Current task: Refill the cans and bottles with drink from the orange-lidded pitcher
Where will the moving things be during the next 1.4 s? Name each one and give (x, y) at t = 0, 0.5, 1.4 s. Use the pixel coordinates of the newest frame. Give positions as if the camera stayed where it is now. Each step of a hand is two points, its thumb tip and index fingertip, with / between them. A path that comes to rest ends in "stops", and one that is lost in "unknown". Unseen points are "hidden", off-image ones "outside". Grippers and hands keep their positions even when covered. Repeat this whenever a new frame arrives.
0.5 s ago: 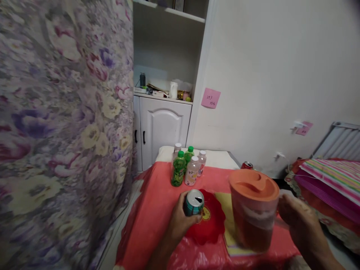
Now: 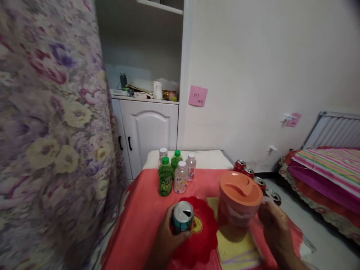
teal drink can: (183, 218) (184, 219) (189, 222)
left hand: (189, 231)/(181, 206) (190, 232)/(181, 206) (193, 237)/(186, 208)

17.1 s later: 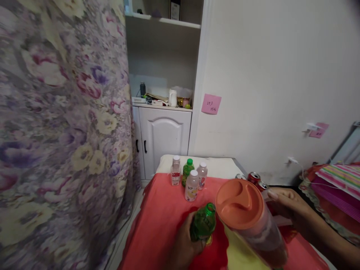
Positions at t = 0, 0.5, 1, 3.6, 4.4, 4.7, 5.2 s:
orange-lidded pitcher: hidden hidden (253, 217) (259, 217) (261, 216) stops

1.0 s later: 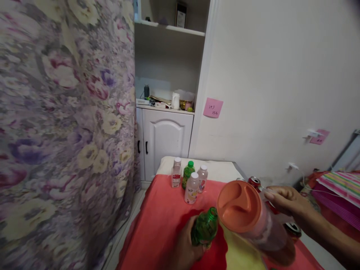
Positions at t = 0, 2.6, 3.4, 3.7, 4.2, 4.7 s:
orange-lidded pitcher: (254, 221) (259, 221) (261, 220) (262, 220) (263, 219) (264, 219)

